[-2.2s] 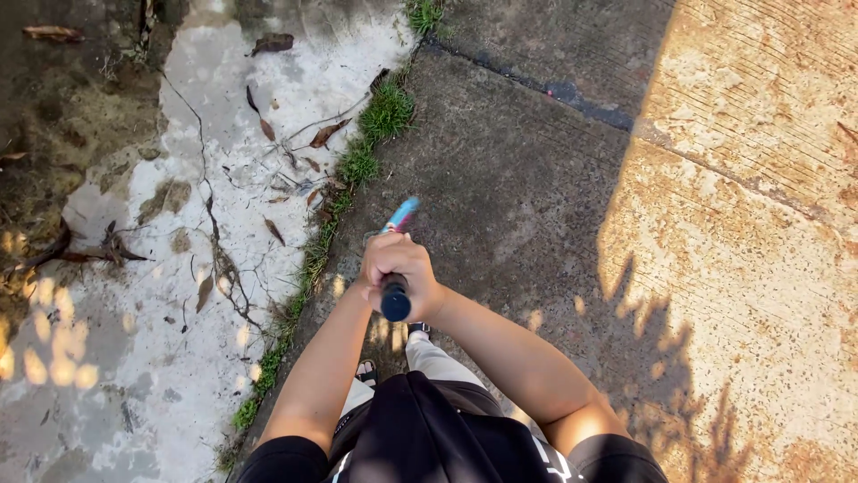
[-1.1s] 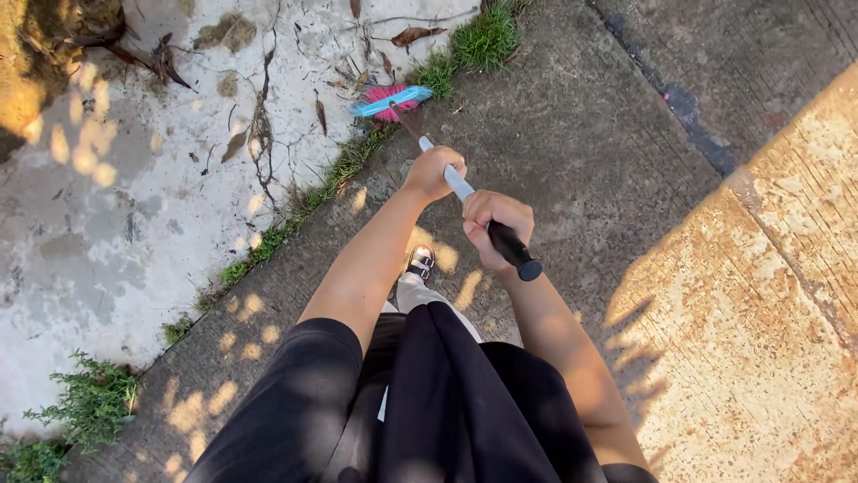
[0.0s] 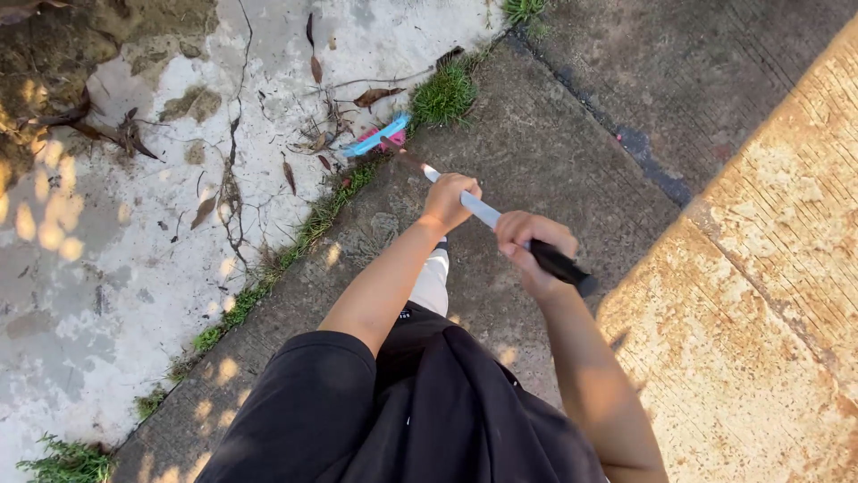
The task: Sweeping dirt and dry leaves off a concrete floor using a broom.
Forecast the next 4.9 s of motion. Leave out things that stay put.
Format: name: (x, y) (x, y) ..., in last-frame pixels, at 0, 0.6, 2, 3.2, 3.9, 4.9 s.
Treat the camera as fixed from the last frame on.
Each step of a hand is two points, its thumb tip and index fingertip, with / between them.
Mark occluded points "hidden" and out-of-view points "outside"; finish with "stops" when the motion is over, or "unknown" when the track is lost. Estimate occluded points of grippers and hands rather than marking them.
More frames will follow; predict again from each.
broom with blue and pink bristles: (449, 188) (594, 156) outside outside outside outside
left hand: (477, 188)/(468, 198) (588, 185)/(594, 186) (578, 20)/(566, 29) (677, 20)/(667, 26) outside outside
right hand: (499, 240)/(515, 257) (617, 143)/(645, 159) outside outside outside outside

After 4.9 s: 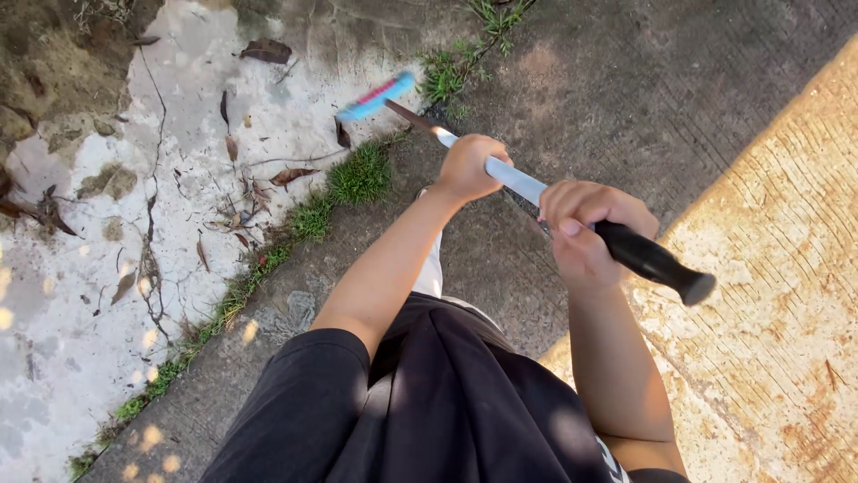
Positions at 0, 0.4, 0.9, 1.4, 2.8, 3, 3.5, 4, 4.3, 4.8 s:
broom with blue and pink bristles: (469, 153) (547, 138) (461, 10) (525, 29) outside outside outside outside outside outside
left hand: (500, 166)/(493, 176) (557, 141)/(558, 157) (479, 72)/(473, 66) (545, 68)/(522, 78) outside outside outside outside outside outside
right hand: (560, 221)/(580, 240) (525, 109)/(551, 127) (570, 4)/(582, 31) outside outside outside outside outside outside outside

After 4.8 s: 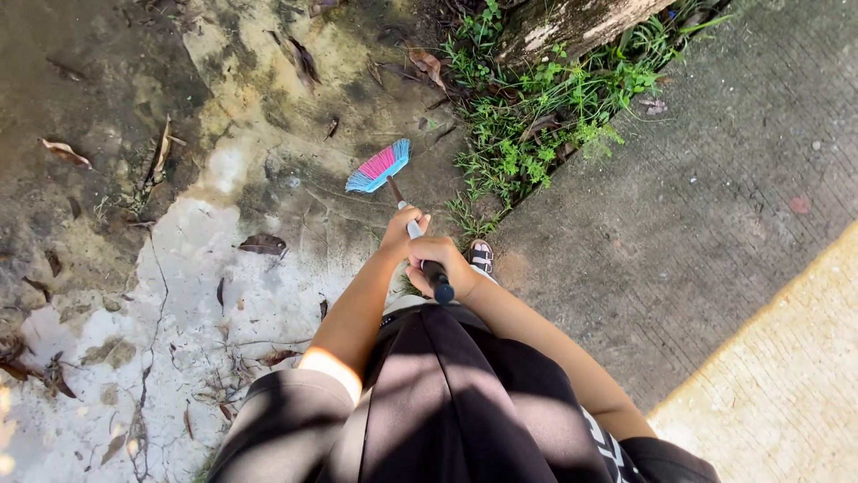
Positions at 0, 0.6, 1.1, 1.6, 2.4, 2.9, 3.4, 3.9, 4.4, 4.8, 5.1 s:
broom with blue and pink bristles: (409, 219) (416, 203) (430, 199) (449, 189) (489, 146) (428, 115) (455, 118) (396, 56) outside outside outside
wide brown dry leaf: (426, 66) (426, 66) (426, 66) (426, 66) (426, 66) (426, 66) (426, 66) (426, 66) (426, 66) outside outside
left hand: (427, 219)/(416, 228) (436, 202)/(425, 212) (445, 197)/(435, 208) (463, 190)/(451, 202) (506, 162)/(491, 173) (448, 138)/(439, 145) (482, 147)/(474, 147) (437, 94)/(431, 93) (476, 17)/(479, 19) outside outside
right hand: (409, 264)/(427, 272) (428, 241)/(446, 249) (447, 233)/(466, 239) (478, 224)/(499, 229) (509, 172)/(527, 182) (467, 143)/(478, 159) (436, 83)/(466, 102) (427, 46)/(450, 65) outside outside outside

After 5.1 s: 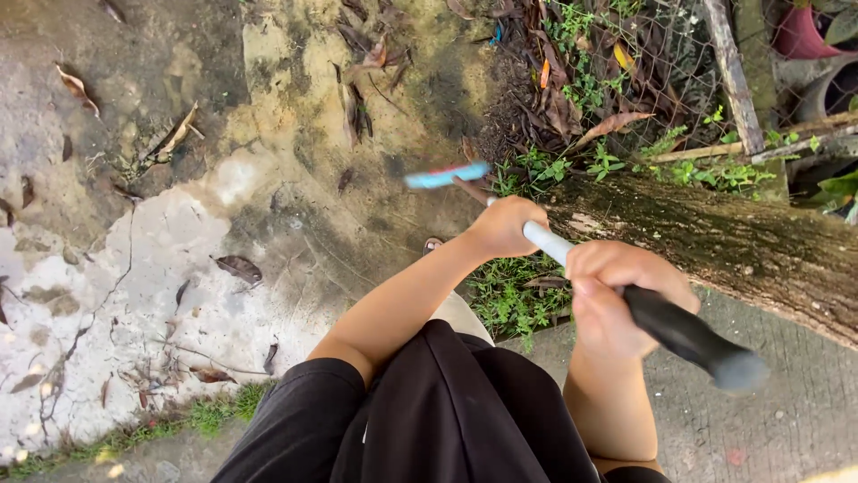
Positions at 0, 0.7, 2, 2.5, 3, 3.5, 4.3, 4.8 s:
broom with blue and pink bristles: (528, 229) (468, 147) (324, 257) (298, 275) (278, 164) (145, 255) (200, 285) (159, 178)
left hand: (539, 231)/(540, 241) (500, 168)/(486, 176) (370, 226)/(366, 240) (336, 232)/(340, 246) (326, 139)/(329, 155) (219, 202)/(234, 227) (264, 243)/(260, 238) (200, 140)/(212, 147)
right hand: (575, 275)/(603, 299) (538, 230)/(557, 255) (335, 210)/(350, 215) (261, 308)/(297, 302) (251, 269)/(269, 262) outside/(36, 269) (81, 290)/(108, 259) (147, 233)/(141, 216)

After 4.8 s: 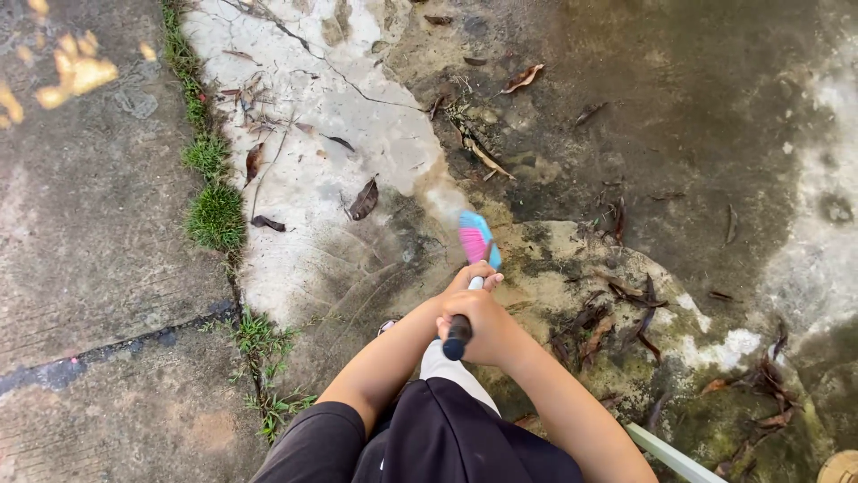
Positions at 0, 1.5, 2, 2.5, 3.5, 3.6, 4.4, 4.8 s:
broom with blue and pink bristles: (477, 279) (468, 249) (471, 206) (333, 215) (381, 122) (359, 123) (375, 75) (384, 22)
reddish-brown dry leaf: (253, 162) (253, 162) (253, 162) (253, 162) (253, 162) (253, 162) (295, 86) (361, 45)
narrow black leaf: (339, 142) (339, 142) (339, 142) (339, 142) (339, 142) (339, 142) (292, 16) outside
small tan leaf: (304, 129) (304, 129) (304, 129) (304, 129) (304, 129) (304, 129) (286, 7) (343, 107)
left hand: (502, 278)/(497, 284) (486, 234)/(488, 243) (496, 215)/(487, 229) (362, 221)/(356, 234) (437, 140)/(426, 160) (415, 141)/(406, 164) (421, 97)/(414, 115) (428, 54)/(420, 78)
right hand: (443, 326)/(459, 331) (472, 281)/(497, 293) (435, 257)/(462, 272) (353, 192)/(378, 207) (335, 101)/(367, 113) (338, 77)/(376, 86) (362, 28)/(380, 40) outside

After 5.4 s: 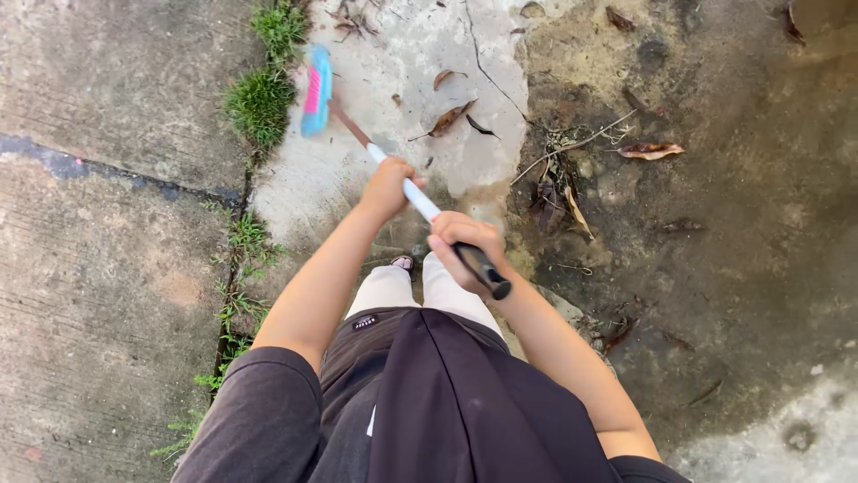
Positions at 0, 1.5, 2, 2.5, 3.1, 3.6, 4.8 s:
broom with blue and pink bristles: (397, 177) (393, 25) outside outside outside outside outside
left hand: (427, 183)/(411, 187) (426, 78)/(426, 77) (565, 52)/(535, 76) (389, 9)/(376, 9) (571, 28)/(544, 41) outside outside
right hand: (430, 234)/(446, 254) (421, 21)/(436, 27) outside outside outside outside outside

